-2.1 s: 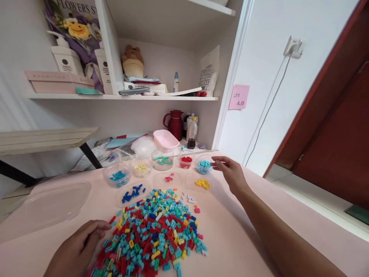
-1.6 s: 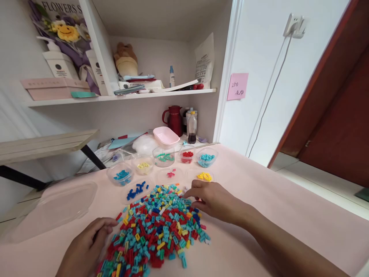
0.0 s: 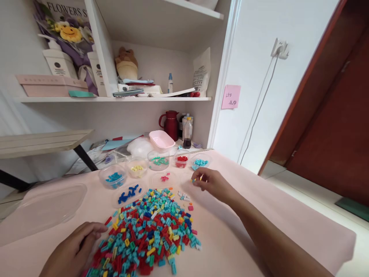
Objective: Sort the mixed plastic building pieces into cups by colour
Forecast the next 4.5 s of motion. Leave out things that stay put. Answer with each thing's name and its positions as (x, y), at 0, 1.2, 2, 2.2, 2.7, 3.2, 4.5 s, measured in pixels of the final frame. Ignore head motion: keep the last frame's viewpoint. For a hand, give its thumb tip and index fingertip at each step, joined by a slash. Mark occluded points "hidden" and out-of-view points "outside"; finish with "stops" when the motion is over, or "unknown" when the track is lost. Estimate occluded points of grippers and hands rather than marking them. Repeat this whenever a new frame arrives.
right hand: (197, 182)/(195, 181) (195, 203)/(186, 199) (189, 199)/(180, 198) (189, 199)/(180, 200) (189, 198)/(183, 200) (207, 160)/(206, 156) (192, 211)/(182, 211)

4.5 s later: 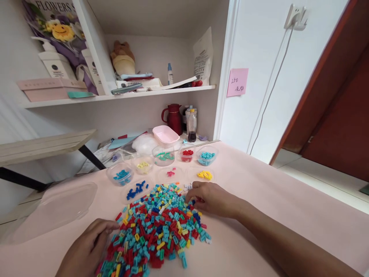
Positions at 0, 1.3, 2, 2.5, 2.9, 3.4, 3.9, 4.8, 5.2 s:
right hand: (199, 206)/(188, 205) (204, 162)/(202, 162) (210, 199)/(209, 202) (204, 188)/(195, 184) (201, 190)/(191, 185) (192, 189)/(181, 184) (190, 190)/(182, 189) (216, 238)/(207, 239) (208, 235)/(193, 225)

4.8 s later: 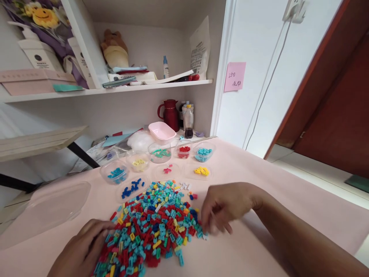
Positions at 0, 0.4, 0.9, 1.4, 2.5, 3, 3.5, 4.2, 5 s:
light blue building brick: hidden hidden hidden hidden (192, 181) (209, 152) hidden hidden hidden
right hand: (212, 235)/(204, 235) (205, 233)/(189, 222) (201, 212)/(189, 209) (201, 205)/(191, 205) (195, 181)/(193, 181) (211, 150)/(211, 151) (217, 146)/(214, 145) (190, 206)/(183, 207) (189, 195)/(188, 193)

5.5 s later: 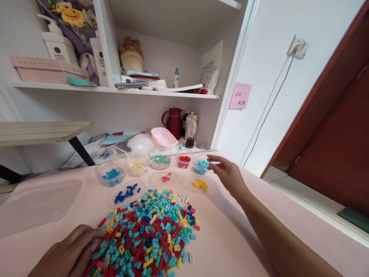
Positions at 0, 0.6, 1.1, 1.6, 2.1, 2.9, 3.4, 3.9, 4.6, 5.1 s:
right hand: (210, 165)/(208, 159) (209, 173)/(203, 174) (200, 166)/(197, 168) (191, 168)/(194, 173) (190, 171)/(192, 176) (196, 155)/(196, 157) (183, 162)/(184, 161) (184, 156)/(185, 159) (198, 169)/(195, 164) (198, 185)/(193, 187)

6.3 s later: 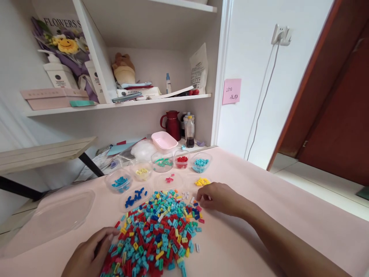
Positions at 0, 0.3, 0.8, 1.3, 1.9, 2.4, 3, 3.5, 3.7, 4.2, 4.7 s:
right hand: (207, 201)/(199, 203) (205, 208)/(193, 207) (212, 216)/(204, 217) (208, 224)/(202, 220) (207, 176)/(203, 174) (197, 200)/(192, 204) (198, 200)/(189, 200) (197, 200)/(185, 192) (201, 207)/(184, 194) (197, 199)/(187, 196) (198, 196)/(189, 196)

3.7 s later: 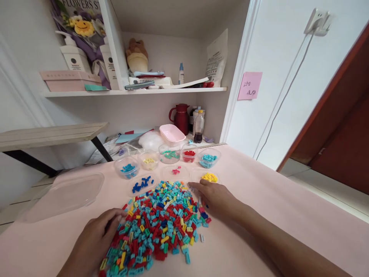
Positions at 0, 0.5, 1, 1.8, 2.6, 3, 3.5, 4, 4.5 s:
right hand: (206, 200)/(190, 186) (203, 192)/(193, 188) (205, 188)/(195, 188) (207, 193)/(205, 200) (197, 210)/(192, 207) (194, 209)/(193, 212) (197, 206)/(193, 208) (196, 235)/(187, 230) (203, 211)/(196, 211)

